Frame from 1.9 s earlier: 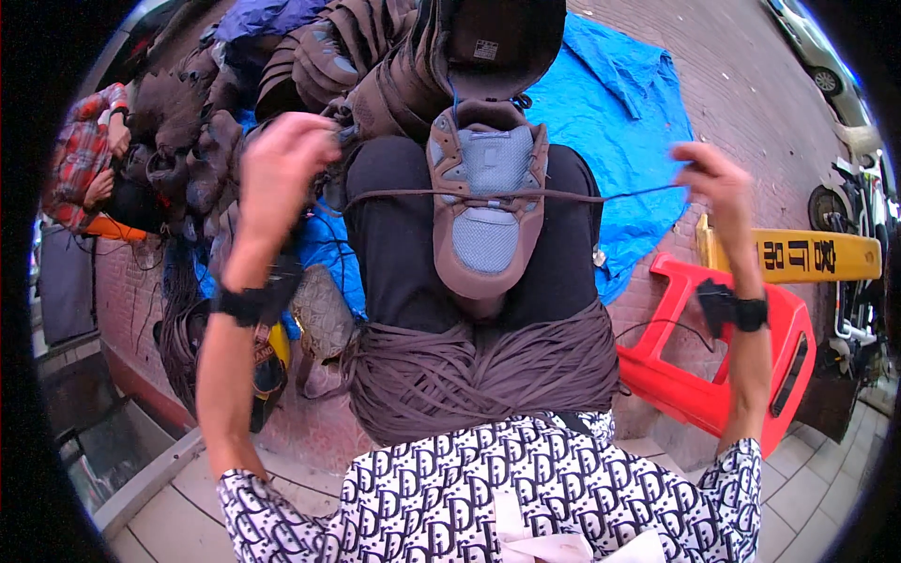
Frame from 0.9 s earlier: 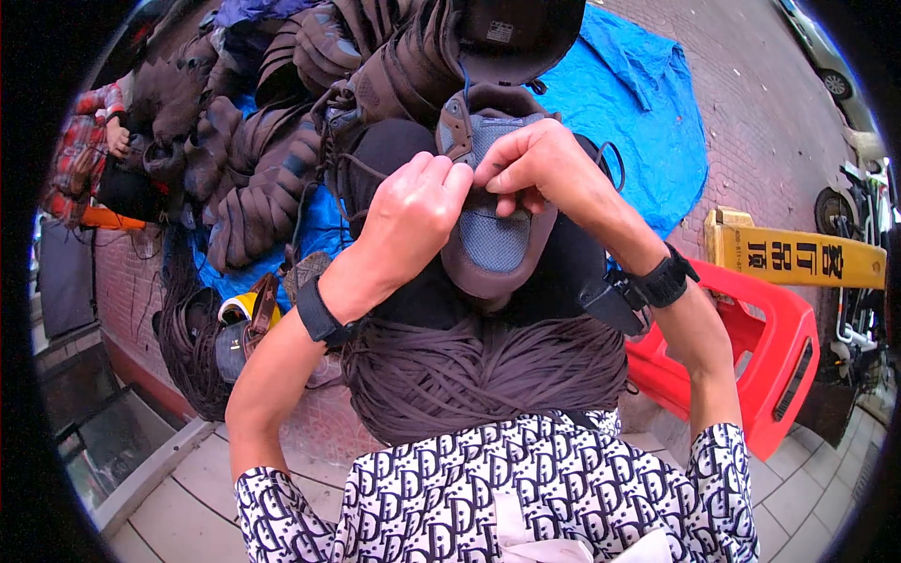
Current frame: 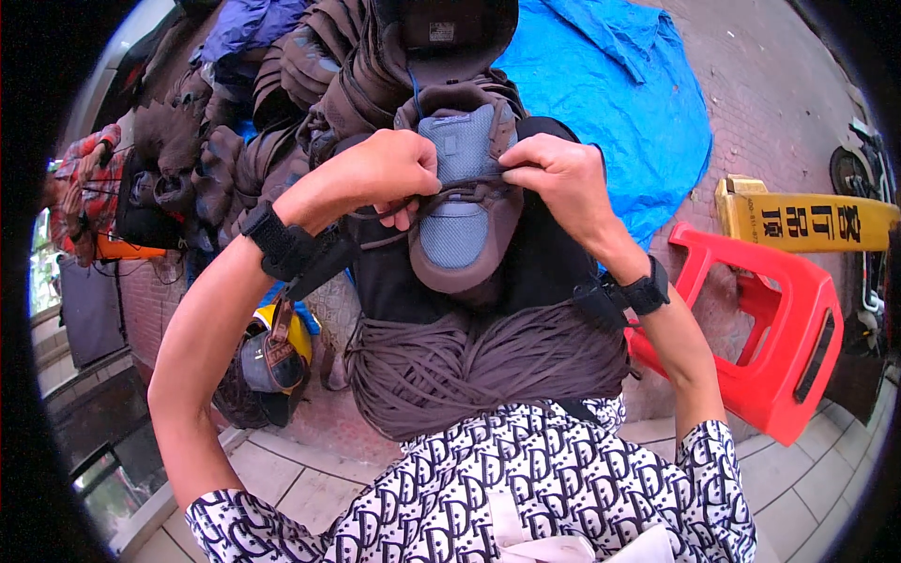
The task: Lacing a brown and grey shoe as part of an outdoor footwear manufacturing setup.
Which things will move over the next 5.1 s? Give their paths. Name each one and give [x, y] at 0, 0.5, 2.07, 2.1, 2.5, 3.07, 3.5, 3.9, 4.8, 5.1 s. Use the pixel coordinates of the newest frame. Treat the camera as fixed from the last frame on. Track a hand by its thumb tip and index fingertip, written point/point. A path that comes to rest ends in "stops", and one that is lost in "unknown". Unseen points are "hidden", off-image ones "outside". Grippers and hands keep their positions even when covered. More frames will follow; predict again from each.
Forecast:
brown and grey shoe upper: [460, 197] [465, 202] [467, 204] [467, 204] [464, 207] [460, 219] [465, 227] [481, 218] [482, 197] [482, 197]
brown shoelace: [465, 190] [482, 190] [491, 190] [490, 190] [491, 187] [490, 185] [488, 200] [482, 199] [466, 175] [451, 176]
left hand: [434, 185]/[427, 192] [460, 173]/[459, 165] [482, 166]/[491, 160] [482, 167]/[491, 163] [480, 174]/[485, 167] [476, 175]/[475, 168] [448, 211]/[457, 203] [445, 206]/[452, 199] [160, 226]/[163, 214] [112, 230]/[116, 224]
right hand: [513, 175]/[510, 164] [511, 184]/[514, 178] [509, 191]/[511, 180] [510, 193]/[512, 181] [514, 187]/[511, 156] [509, 167]/[496, 135] [467, 171]/[447, 149] [462, 195]/[445, 182] [810, 155]/[806, 145] [830, 139]/[823, 137]

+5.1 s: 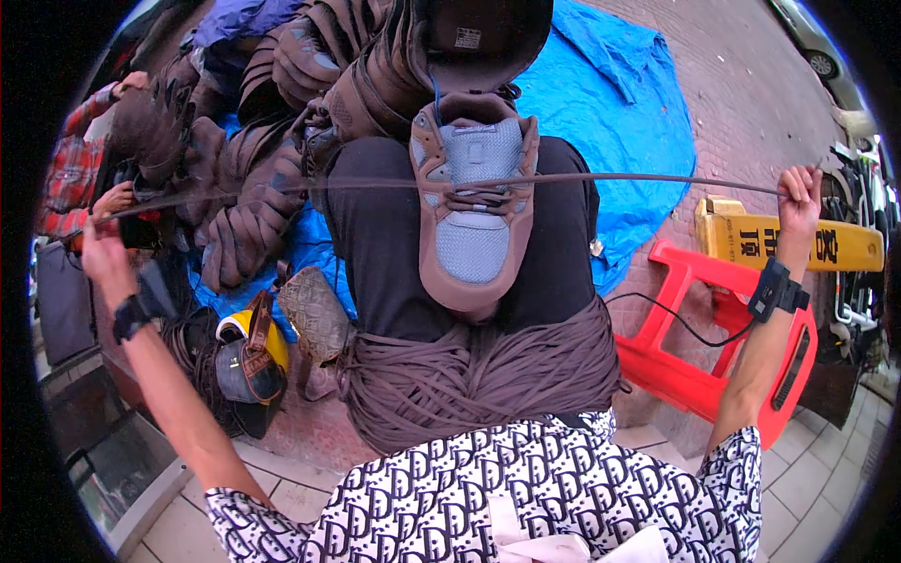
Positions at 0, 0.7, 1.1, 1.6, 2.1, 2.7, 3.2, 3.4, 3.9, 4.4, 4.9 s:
brown and grey shoe upper: [474, 208] [474, 208] [481, 207] [478, 215] [463, 226] [453, 213] [455, 223] [463, 221] [460, 218] [462, 218] [470, 210]
brown shoelace: [476, 191] [479, 193] [465, 190] [459, 198] [461, 206] [464, 202] [476, 206] [485, 205] [470, 209] [470, 209] [475, 194]
left hand: [90, 217]/[95, 212] [138, 160]/[145, 148] [424, 170]/[426, 161] [431, 172]/[431, 166] [433, 195]/[437, 180] [430, 177]/[426, 169] [476, 171]/[473, 165] [485, 176]/[486, 169] [478, 189]/[479, 193] [464, 193]/[460, 194] [335, 163]/[367, 135]
right hand: [818, 173]/[811, 171] [762, 158]/[753, 148] [489, 188]/[485, 180] [476, 198]/[469, 192] [481, 214]/[475, 208] [507, 196]/[505, 185] [503, 185]/[507, 184] [504, 190]/[509, 186] [505, 192]/[500, 149] [506, 177]/[501, 145] [562, 148]/[555, 153]

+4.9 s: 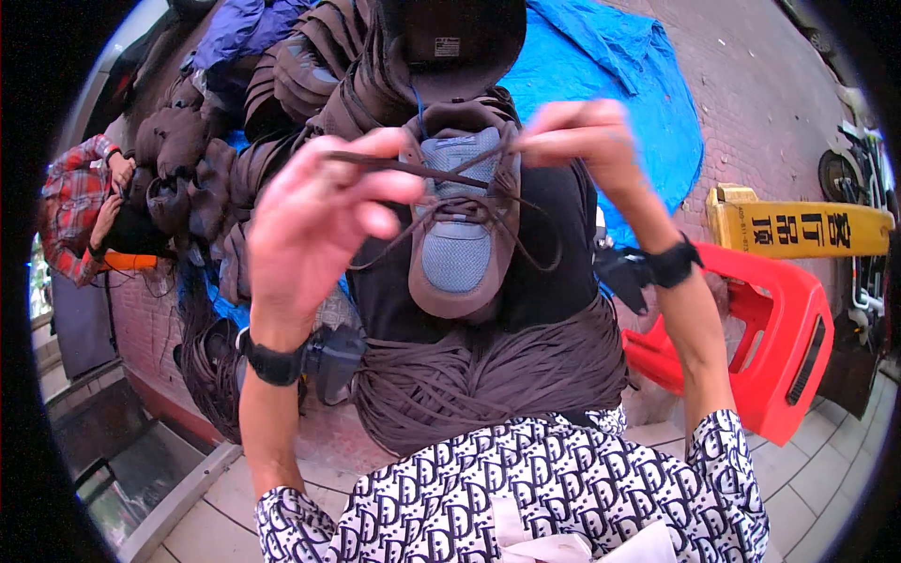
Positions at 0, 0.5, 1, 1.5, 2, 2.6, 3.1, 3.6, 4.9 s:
left hand: [320, 184]/[348, 156] [174, 217]/[181, 205] [406, 169]/[407, 163] [408, 172]/[405, 166] [414, 178]/[411, 169] [418, 177]/[420, 165] [430, 172]/[423, 171] [430, 178]/[432, 170] [476, 158]/[468, 160]
right hand: [551, 147]/[545, 152] [772, 185]/[765, 179] [598, 142]/[584, 126] [450, 187]/[463, 175] [452, 187]/[454, 184] [452, 190]/[457, 189] [514, 189]/[518, 177] [510, 180]/[508, 168] [502, 175]/[509, 171]

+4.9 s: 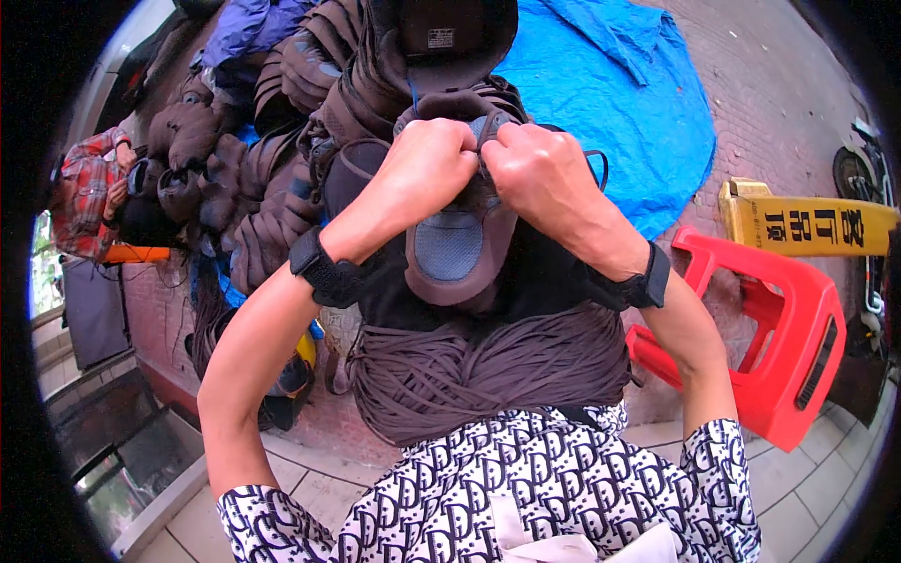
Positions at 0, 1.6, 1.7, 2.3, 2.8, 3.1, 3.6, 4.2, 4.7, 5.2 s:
left hand: [471, 148]/[464, 150] [437, 125]/[435, 121] [431, 144]/[430, 140] [428, 153]/[427, 148] [442, 158]/[443, 150] [448, 157]/[447, 145] [445, 163]/[447, 135] [449, 159]/[445, 139] [457, 142]/[462, 128] [458, 154]/[463, 137]
right hand: [497, 164]/[504, 160] [470, 153]/[477, 144] [480, 157]/[487, 148] unknown

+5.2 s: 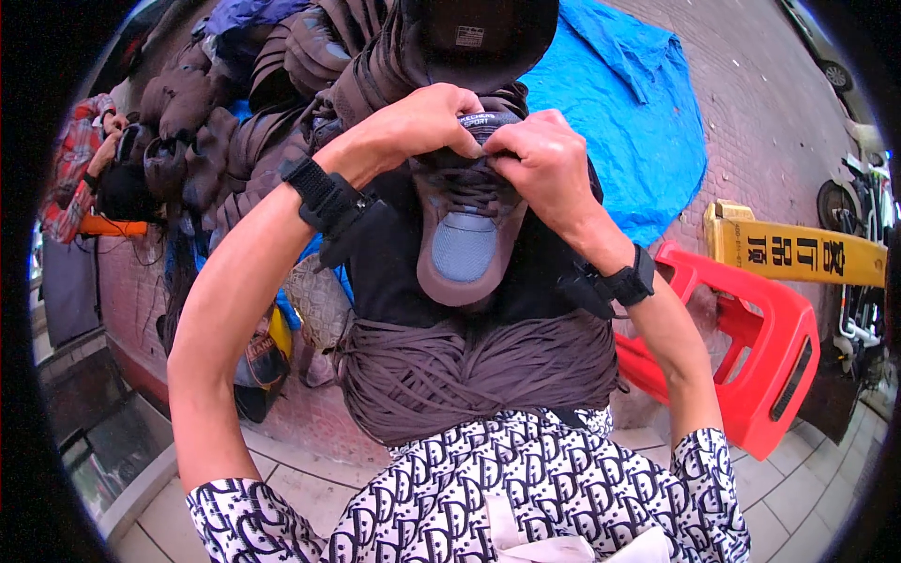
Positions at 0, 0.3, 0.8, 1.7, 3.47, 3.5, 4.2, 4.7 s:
right hand: [497, 151]/[499, 152] [499, 149]/[498, 155] [493, 153]/[497, 159] [472, 102]/[465, 86] [498, 160]/[504, 166] [497, 160]/[502, 165] [494, 172]/[496, 166] [498, 167]/[494, 160]

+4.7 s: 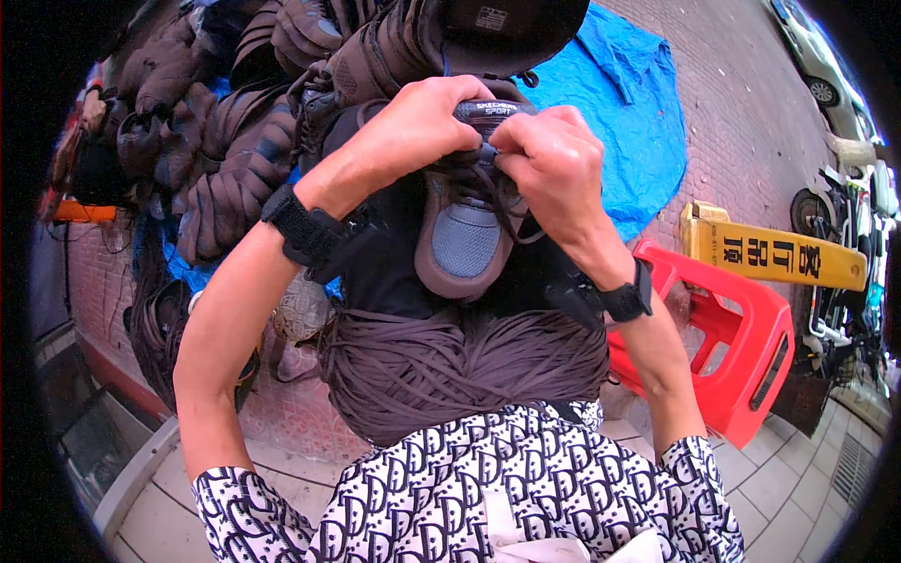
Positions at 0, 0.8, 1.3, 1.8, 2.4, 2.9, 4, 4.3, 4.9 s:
left hand: [471, 139]/[487, 110] [476, 141]/[490, 119] [475, 139]/[489, 115] [468, 140]/[488, 114] [473, 126]/[491, 86] [467, 129]/[480, 114] [329, 69]/[348, 49] [383, 94]/[406, 66] [453, 125]/[459, 108]
right hand: [506, 153]/[505, 145] [504, 147]/[495, 142] [506, 147]/[500, 141] [509, 144]/[495, 121] [519, 131]/[494, 107] [520, 133]/[509, 110] [543, 111]/[534, 112] [540, 108]/[531, 104] [535, 117]/[531, 116]

